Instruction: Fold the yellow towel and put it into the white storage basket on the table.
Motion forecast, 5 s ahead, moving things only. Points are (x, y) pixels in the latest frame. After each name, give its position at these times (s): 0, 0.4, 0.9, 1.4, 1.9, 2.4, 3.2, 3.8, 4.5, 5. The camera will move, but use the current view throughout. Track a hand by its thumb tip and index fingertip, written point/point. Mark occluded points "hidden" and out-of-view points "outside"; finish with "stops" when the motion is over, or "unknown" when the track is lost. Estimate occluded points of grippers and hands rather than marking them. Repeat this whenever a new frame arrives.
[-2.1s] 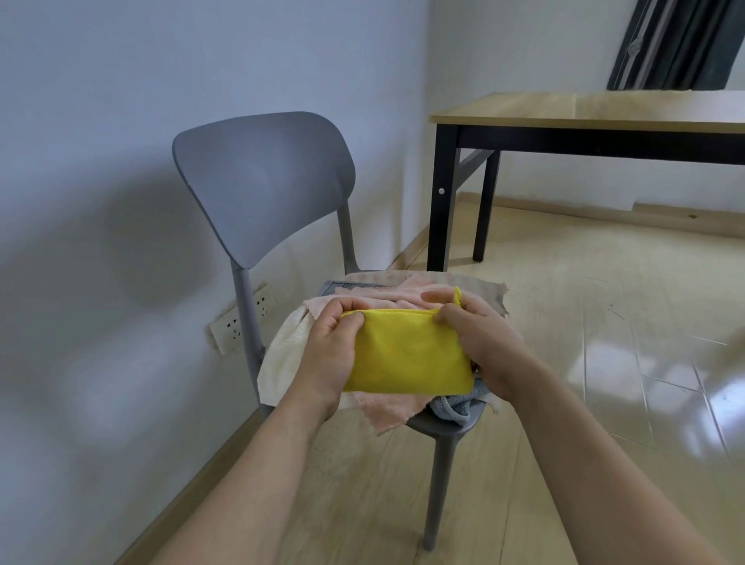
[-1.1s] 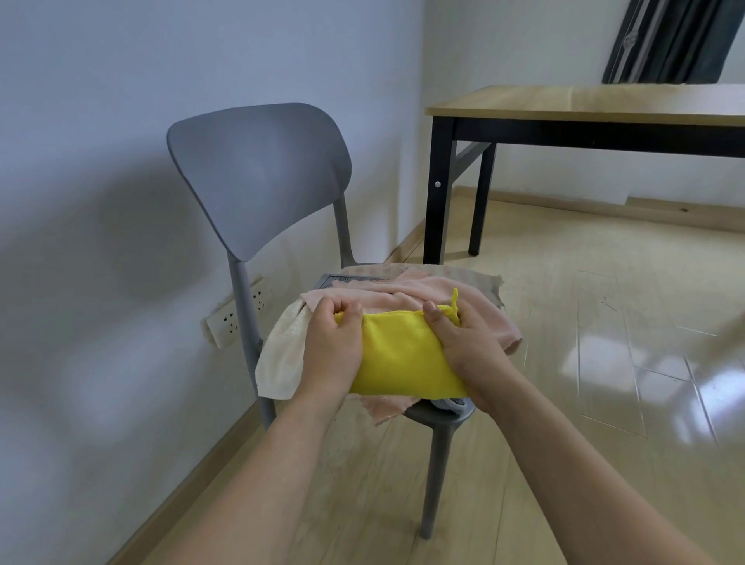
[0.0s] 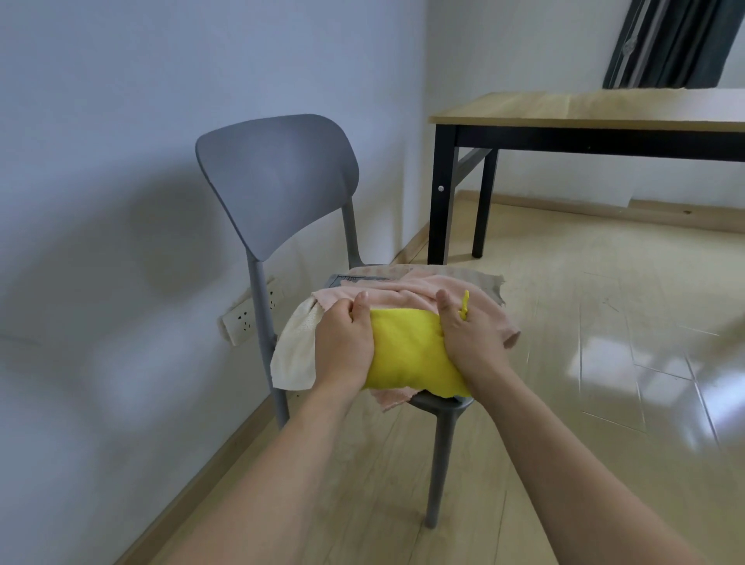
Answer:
yellow towel: (410, 348) (408, 294) (423, 140) outside outside outside outside outside outside outside
left hand: (360, 286)/(370, 301) (360, 239)/(365, 269) (382, 101)/(383, 121) outside outside outside outside outside outside outside
right hand: (442, 281)/(431, 298) (441, 239)/(444, 269) (458, 99)/(455, 138) outside outside outside outside outside outside outside

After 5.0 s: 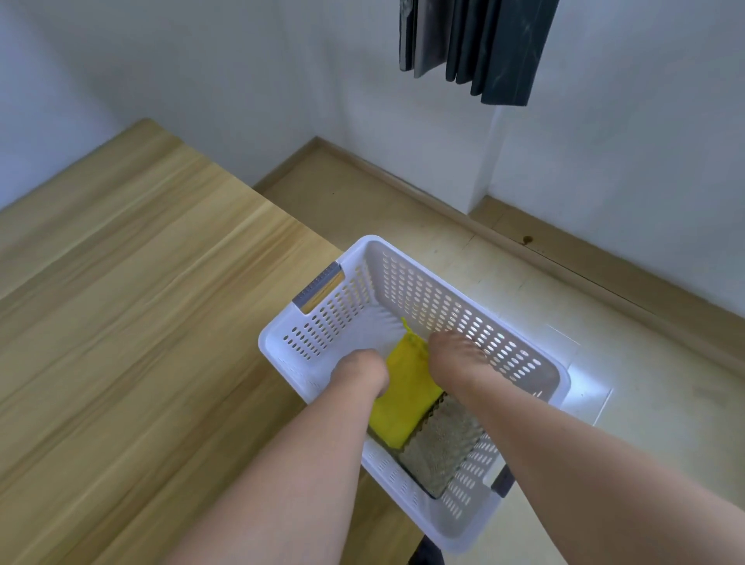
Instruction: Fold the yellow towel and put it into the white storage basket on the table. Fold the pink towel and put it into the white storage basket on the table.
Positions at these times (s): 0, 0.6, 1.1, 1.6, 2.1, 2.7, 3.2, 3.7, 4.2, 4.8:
left hand: (360, 384)/(360, 378) (309, 372)/(319, 363) outside outside outside outside outside outside outside outside
right hand: (458, 368)/(448, 350) (422, 385)/(414, 378) outside outside outside outside outside outside outside outside

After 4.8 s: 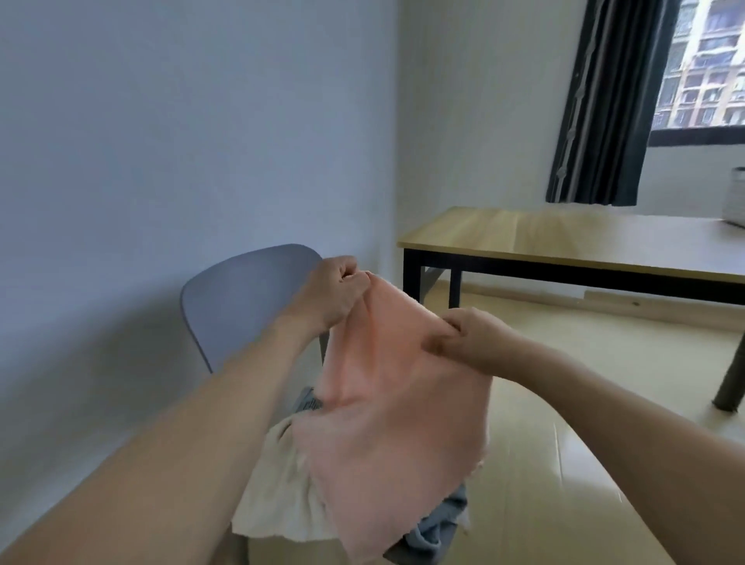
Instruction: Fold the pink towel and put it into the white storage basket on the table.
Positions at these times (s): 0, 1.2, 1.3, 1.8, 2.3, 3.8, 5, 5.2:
pink towel: (396, 414) outside outside outside outside outside outside outside
left hand: (364, 276)/(349, 285) (381, 467)/(381, 466) (364, 462)/(380, 460) (433, 481)/(422, 508) (417, 491)/(446, 475) outside (365, 478)/(375, 476) (364, 475)/(377, 476)
right hand: (421, 338)/(441, 348) (499, 466)/(493, 473) (491, 463)/(489, 458) (496, 485)/(474, 498) (463, 554)/(446, 509) (493, 485)/(477, 486) (516, 473)/(504, 468) (515, 471)/(507, 483)

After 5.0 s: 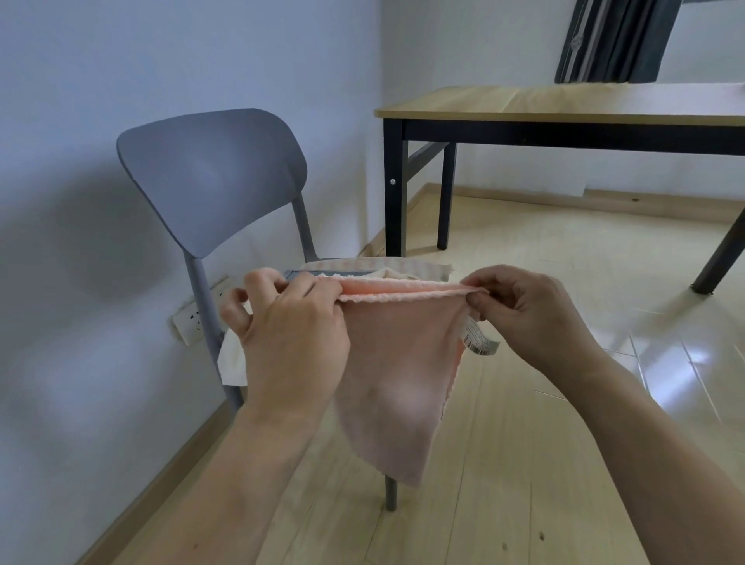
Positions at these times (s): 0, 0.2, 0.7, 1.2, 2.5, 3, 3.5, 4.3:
pink towel: (396, 373) (393, 379) (408, 403) (406, 395) (408, 327) (387, 348) stops
left hand: (320, 302)/(331, 302) (318, 299)/(332, 301) (328, 295)/(340, 304) (331, 309)/(339, 273) (364, 340)/(341, 344) (346, 317)/(355, 323) (353, 299)/(350, 286) (328, 313)/(323, 303)
right hand: (472, 295)/(459, 288) (471, 292)/(461, 302) (439, 299)/(461, 337) (468, 317)/(476, 323) (465, 288)/(455, 297) (432, 297)/(429, 304) (394, 284)/(395, 290) (409, 303)/(388, 284)

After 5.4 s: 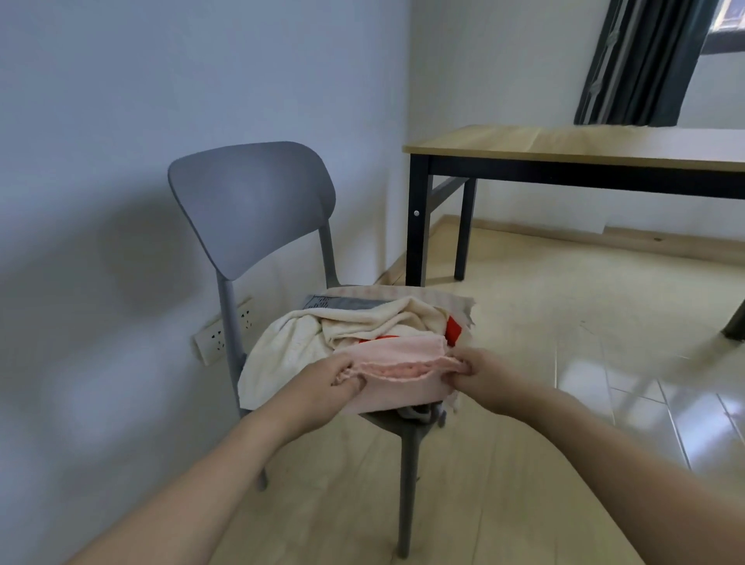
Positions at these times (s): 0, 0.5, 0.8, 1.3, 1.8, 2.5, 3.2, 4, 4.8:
pink towel: (399, 375) (390, 357) (392, 365) (407, 350) (449, 290) outside outside outside outside
left hand: (367, 374)/(368, 378) (350, 334)/(343, 344) (353, 335)/(347, 344) (354, 301)/(362, 317) (407, 257)/(411, 274) outside outside outside outside
right hand: (441, 372)/(434, 376) (424, 334)/(422, 332) (418, 335)/(417, 346) (464, 293)/(453, 312) (489, 253)/(487, 264) outside outside outside outside

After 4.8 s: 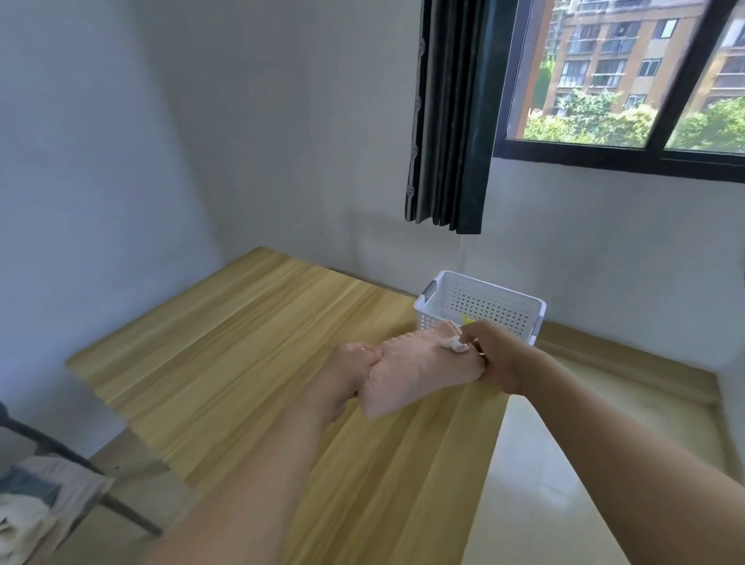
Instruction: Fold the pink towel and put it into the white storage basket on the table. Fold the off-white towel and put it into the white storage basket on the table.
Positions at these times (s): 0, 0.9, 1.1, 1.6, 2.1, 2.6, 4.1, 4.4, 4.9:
pink towel: (419, 367) (488, 275) (481, 267) (456, 306) (446, 322) (451, 319) (451, 319) hidden hidden
left hand: (380, 354)/(385, 362) (468, 274)/(468, 280) (464, 271)/(465, 275) (440, 305)/(439, 310) (431, 322)/(428, 327) (436, 304)/(435, 308) (227, 380)/(225, 365) (129, 421)/(140, 393) outside
right hand: (462, 349)/(453, 344) (505, 257)/(504, 259) (494, 252)/(497, 252) (461, 301)/(458, 300) (453, 313)/(450, 312) (467, 299)/(462, 299) (308, 385)/(308, 364) (231, 417)/(238, 391) outside/(23, 461)

